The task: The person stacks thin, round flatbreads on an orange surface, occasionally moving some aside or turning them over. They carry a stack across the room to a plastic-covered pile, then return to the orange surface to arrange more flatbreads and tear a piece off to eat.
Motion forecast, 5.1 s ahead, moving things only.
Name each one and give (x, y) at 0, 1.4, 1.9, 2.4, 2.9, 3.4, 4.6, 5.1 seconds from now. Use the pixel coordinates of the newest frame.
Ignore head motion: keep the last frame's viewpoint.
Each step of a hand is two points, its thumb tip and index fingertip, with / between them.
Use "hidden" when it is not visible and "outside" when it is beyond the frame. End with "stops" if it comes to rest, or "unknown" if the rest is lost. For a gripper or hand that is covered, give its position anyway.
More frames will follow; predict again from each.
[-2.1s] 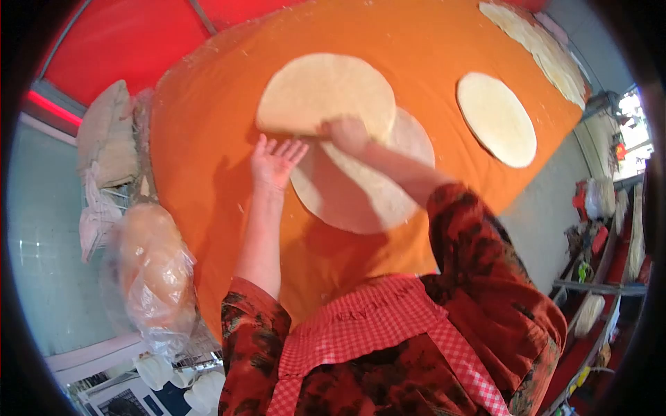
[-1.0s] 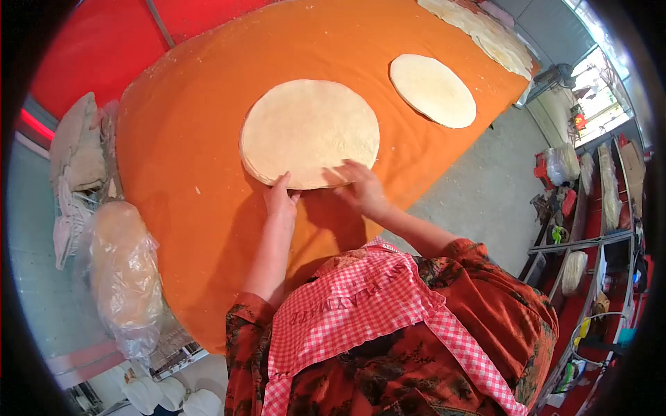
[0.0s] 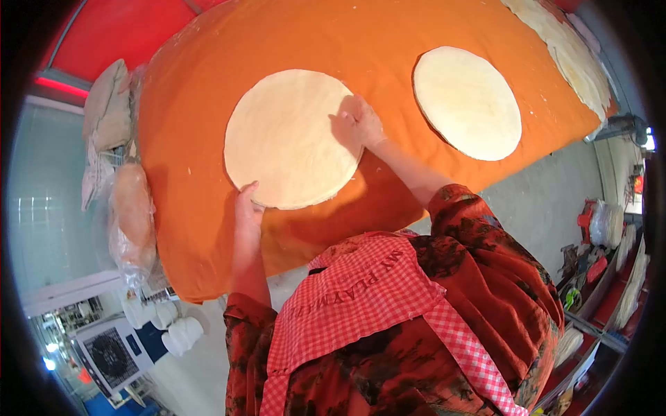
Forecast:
stack of round flatbreads: (295, 138) (284, 145) (289, 144) (299, 141) (306, 142) (305, 141) (315, 144) (314, 144)
left hand: (257, 184)/(256, 180) (247, 187)/(243, 185) (255, 191)/(255, 185) (254, 179)/(249, 180) (256, 175)/(259, 173) (250, 169)/(248, 168) (272, 182)/(271, 177) (266, 183)/(268, 177)
right hand: (345, 115)/(359, 95) (342, 102)/(349, 106) (351, 105)/(351, 107) (357, 101)/(359, 105) (369, 111)/(372, 116) (371, 124)/(365, 125) (377, 127)/(372, 128) (378, 146)/(372, 143)

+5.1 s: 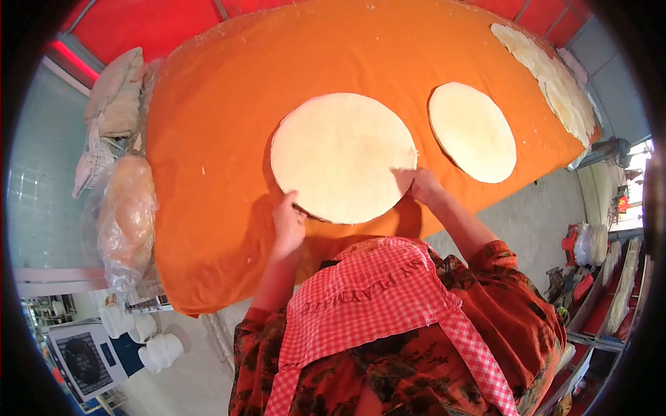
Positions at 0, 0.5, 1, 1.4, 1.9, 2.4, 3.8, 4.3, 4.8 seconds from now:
stack of round flatbreads: (343, 157) (348, 155) (344, 157) (337, 156) (338, 151) (333, 145) stops
right hand: (401, 164)/(394, 162) (411, 149)/(402, 146) (400, 140)/(395, 138) (398, 135)/(396, 137) (391, 122)/(395, 117) (318, 197)/(320, 166) (313, 198)/(309, 174) (312, 196)/(311, 171) (314, 195)/(306, 177)

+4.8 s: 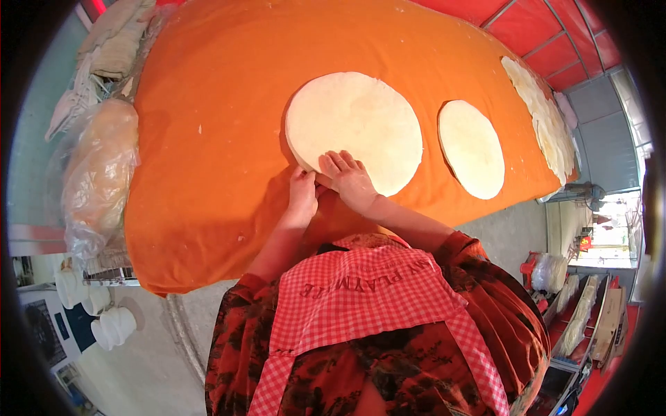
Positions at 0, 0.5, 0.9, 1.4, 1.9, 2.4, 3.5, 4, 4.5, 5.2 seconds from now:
stack of round flatbreads: (354, 133) (363, 135) (367, 140) (357, 148) (375, 144) (511, 140) (485, 154) stops
left hand: (315, 170)/(317, 161) (313, 161)/(317, 157) (327, 174)/(319, 159) (302, 157)/(284, 153) (309, 162)/(303, 156) (490, 148)/(484, 135) (451, 159)/(446, 144) (455, 159)/(447, 144) (472, 172)/(467, 175) (458, 145)/(454, 146)
right hand: (327, 178)/(324, 157) (345, 190)/(337, 167) (424, 171)/(412, 174) (412, 159)/(414, 167) (426, 147)/(428, 138) (532, 148)/(530, 146) (508, 170)/(508, 170) (501, 169)/(499, 171) (512, 159)/(503, 157) (508, 172)/(499, 170)

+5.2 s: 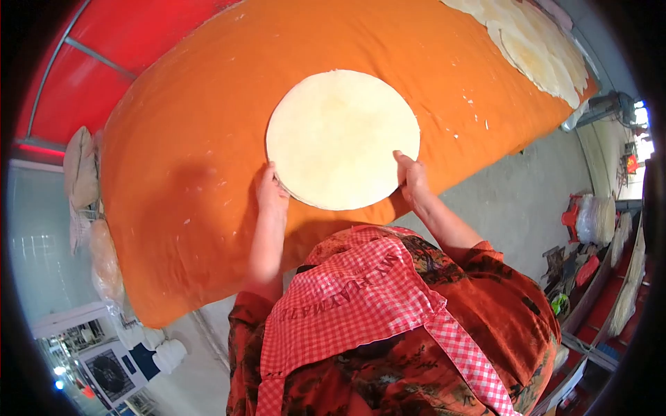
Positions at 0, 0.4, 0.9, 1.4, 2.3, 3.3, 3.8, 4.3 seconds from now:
stack of round flatbreads: (342, 139) (341, 140) (326, 153) (317, 153) (231, 404) outside outside outside
left hand: (275, 162)/(282, 160) (287, 168)/(284, 165) (282, 189)/(276, 181) (280, 188)/(275, 180) outside outside outside outside
right hand: (400, 147)/(392, 147) (399, 143)/(398, 146) (404, 120)/(387, 125) (365, 106)/(365, 108) (200, 375)/(195, 366) outside outside outside

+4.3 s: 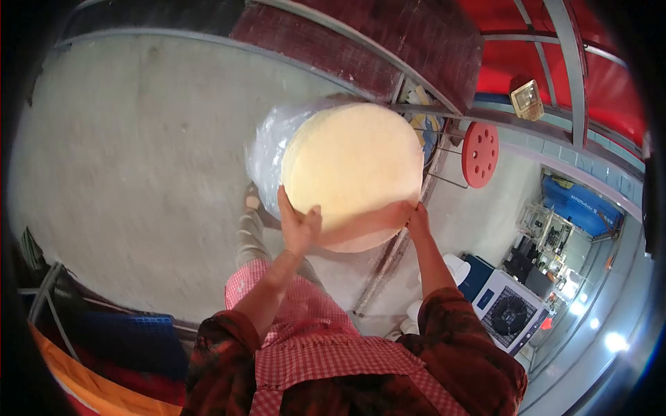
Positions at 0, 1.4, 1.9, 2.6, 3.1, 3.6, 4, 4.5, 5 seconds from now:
stack of round flatbreads: (354, 177) (352, 193) hidden hidden hidden hidden hidden hidden hidden
left hand: (315, 207)/(283, 188) (210, 352)/(205, 351) unknown
right hand: (405, 205)/(406, 201) (343, 262)/(341, 253) (108, 225)/(109, 217) unknown

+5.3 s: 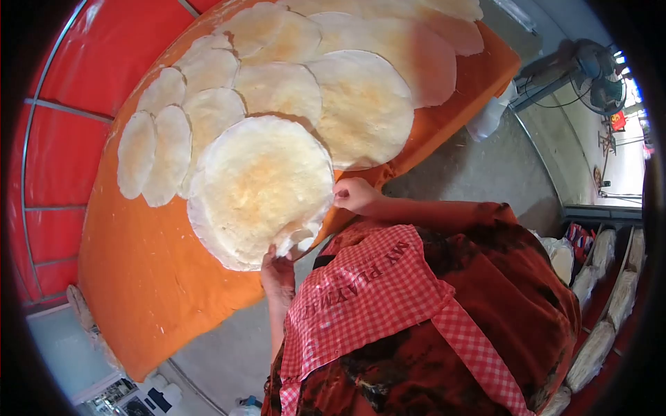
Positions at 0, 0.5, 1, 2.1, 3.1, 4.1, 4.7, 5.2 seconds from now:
thin browned flatbread: (262, 189) (256, 190) (250, 122) (381, 57) (364, 67) stops
thin pale flatbread: (213, 237) (213, 238) (231, 231) (354, 96) (279, 136) (234, 156) stops
torn piece of flatbread: hidden hidden hidden (444, 75) (459, 51) (208, 211) hidden hidden
left hand: (272, 249)/(275, 244) (272, 252)/(279, 247) (267, 245)/(283, 232) (451, 99)/(428, 78) (290, 181)/(275, 184) (192, 214)/(206, 193) (302, 302)/(281, 293) (369, 270)/(365, 246)
right hand: (333, 205)/(333, 201) (302, 190)/(303, 192) (281, 79)/(265, 63) (444, 42)/(438, 42) (453, 49)/(455, 49) (208, 208)/(209, 208) (234, 353)/(225, 342) (366, 241)/(362, 261)

